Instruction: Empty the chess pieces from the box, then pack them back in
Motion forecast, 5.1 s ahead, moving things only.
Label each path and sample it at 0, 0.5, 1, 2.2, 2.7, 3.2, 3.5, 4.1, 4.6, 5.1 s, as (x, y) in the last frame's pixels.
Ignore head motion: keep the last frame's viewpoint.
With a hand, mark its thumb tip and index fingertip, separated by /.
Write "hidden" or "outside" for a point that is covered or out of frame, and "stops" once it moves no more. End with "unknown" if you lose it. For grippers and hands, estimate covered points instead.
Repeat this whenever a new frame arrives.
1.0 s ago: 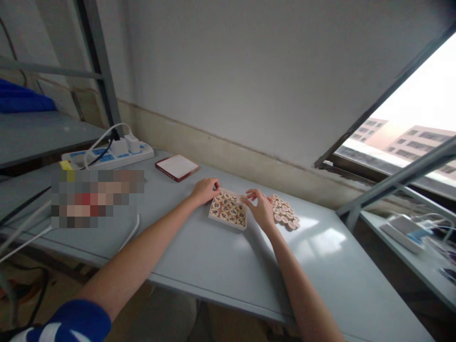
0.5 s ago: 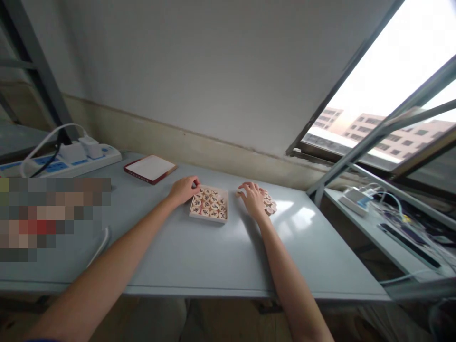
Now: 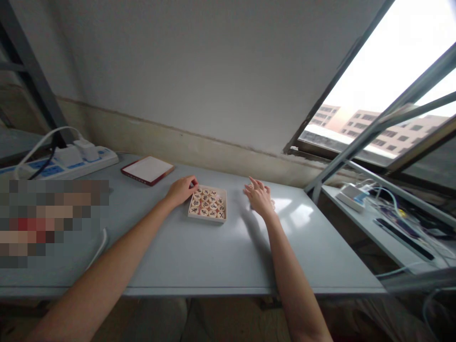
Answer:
round wooden chess piece: (221, 201) (221, 200) (234, 191) hidden hidden hidden hidden hidden hidden hidden
round wooden chess piece: (221, 207) (221, 207) (221, 207) (222, 207) (222, 207) (233, 192) (245, 196) hidden hidden hidden
round wooden chess piece: (220, 215) (220, 215) (220, 215) (220, 215) (220, 215) (220, 215) (220, 215) (220, 215) (224, 215) (240, 203)
right hand: (245, 190)/(244, 187) (221, 202)/(220, 200) (234, 192)/(235, 189) (221, 208)/(220, 203) (219, 211)/(220, 206) (233, 195)/(229, 193) (244, 194)/(243, 193) (228, 204)/(228, 202) (225, 219)/(221, 215) (239, 203)/(237, 203)

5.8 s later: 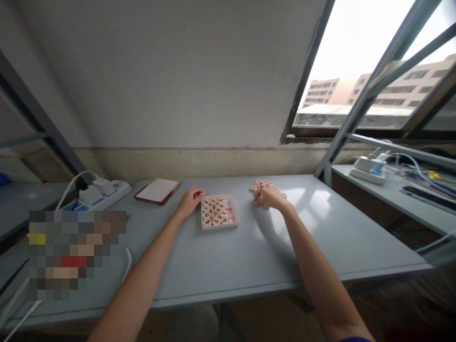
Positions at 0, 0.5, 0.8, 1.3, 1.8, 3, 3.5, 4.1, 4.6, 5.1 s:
white square box: (219, 212) (221, 216) (224, 220) stops
round wooden chess piece: (222, 201) (222, 201) (226, 206) (233, 199) (248, 190) hidden hidden hidden hidden hidden
round wooden chess piece: hidden hidden (227, 214) (227, 214) (227, 214) (243, 200) hidden hidden hidden hidden
round wooden chess piece: hidden hidden (228, 222) (228, 222) (228, 222) (228, 222) (228, 222) (229, 211) (251, 196) hidden
left hand: (204, 194)/(206, 196) (208, 201)/(209, 202) (212, 204)/(213, 204) stops
right hand: (257, 202)/(256, 201) (230, 204)/(224, 201) (231, 208)/(224, 203) (231, 203)/(230, 198) (248, 191)/(244, 188) (243, 203)/(244, 197) (243, 202)/(239, 198) (233, 216)/(228, 210) (254, 201)/(250, 198) (234, 226)/(224, 220)

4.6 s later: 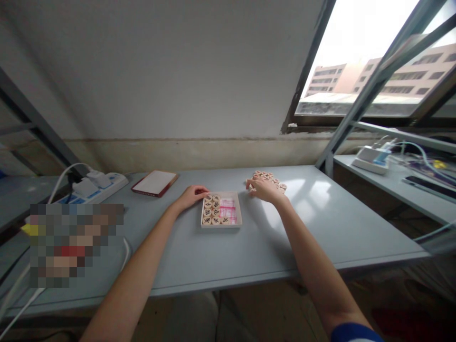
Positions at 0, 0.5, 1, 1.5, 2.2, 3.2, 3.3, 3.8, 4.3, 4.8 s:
round wooden chess piece: (225, 220) (223, 220) (224, 213) (229, 204) (234, 192) (243, 193) (244, 192) (259, 189) hidden hidden
round wooden chess piece: hidden hidden hidden hidden hidden (214, 200) (214, 200) (214, 200) (217, 203) (228, 188)
right hand: (252, 192)/(249, 188) (232, 217)/(222, 211) (232, 215)/(225, 207) (226, 215)/(226, 208) (236, 197)/(234, 192) (243, 199)/(238, 193) (245, 199)/(239, 194) (262, 197)/(258, 199) (223, 206)/(215, 199) (227, 193)/(225, 190)

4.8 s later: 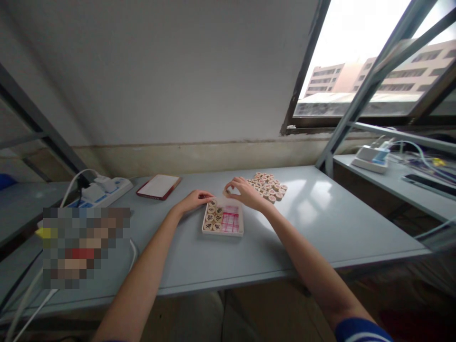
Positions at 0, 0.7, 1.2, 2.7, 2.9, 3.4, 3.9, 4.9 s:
round wooden chess piece: (219, 212) (219, 210) (241, 191) hidden hidden hidden hidden hidden
round wooden chess piece: (217, 219) (217, 219) (217, 219) (250, 195) (253, 191) hidden hidden hidden
round wooden chess piece: (217, 227) (217, 227) (217, 227) (217, 227) (217, 227) (215, 226) (218, 218) (251, 200)
right hand: (228, 195)/(227, 191) (225, 213)/(219, 207) (241, 194)/(239, 191) (250, 196)/(246, 191) (253, 193)/(249, 193) (222, 231)/(215, 226) (226, 224)/(218, 216) (250, 203)/(244, 196)

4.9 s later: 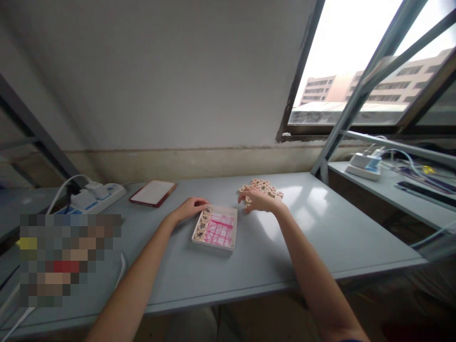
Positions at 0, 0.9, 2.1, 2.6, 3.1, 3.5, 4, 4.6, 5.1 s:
white square box: (216, 228) (216, 233) (214, 235) (215, 233) (210, 235) (210, 238) (212, 233) (211, 235) (208, 237)
round wooden chess piece: (204, 219) (204, 219) (209, 218) (237, 196) hidden hidden hidden hidden hidden
round wooden chess piece: (202, 226) (202, 226) (202, 226) (202, 226) (202, 226) (201, 227) (220, 200) hidden hidden
right hand: (246, 211)/(240, 203) (216, 215)/(210, 209) (209, 225)/(205, 215) (235, 200)/(231, 192) (209, 229)/(203, 217) (205, 233)/(202, 223) (221, 207)/(221, 199) (218, 223)/(213, 218) (202, 235)/(197, 224)

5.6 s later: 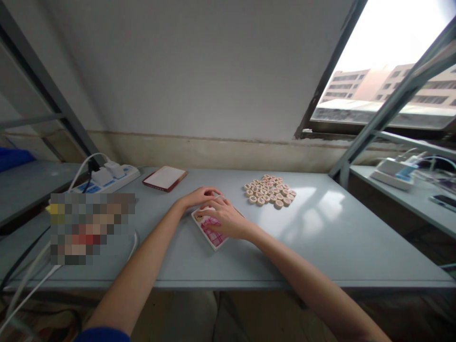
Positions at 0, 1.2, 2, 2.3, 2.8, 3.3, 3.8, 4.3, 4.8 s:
white square box: (213, 224) (218, 223) (219, 222) (216, 220) (214, 210) (212, 200) (210, 203) stops
folded pink-lined chessboard sheet: (214, 230) (214, 230) (214, 230) (221, 225) (220, 211) (249, 192) (256, 226) (246, 239) (216, 200)
round wooden chess piece: (200, 217) (260, 198) (256, 198) hidden hidden hidden hidden hidden hidden
left hand: (215, 200)/(222, 197) (217, 199)/(223, 198) (217, 200)/(223, 197) (214, 196)/(217, 195) (208, 191)/(209, 190) (202, 185)/(202, 186) (193, 173)/(195, 178) (205, 177)/(205, 186) (215, 189)/(215, 192)
right hand: (208, 226)/(198, 216) (255, 204)/(249, 200) (253, 203)/(249, 203) (226, 211)/(224, 207) (225, 209)/(224, 201) (254, 188)/(251, 187) (273, 208)/(274, 209) (251, 223)/(255, 223) (225, 193)/(225, 193)

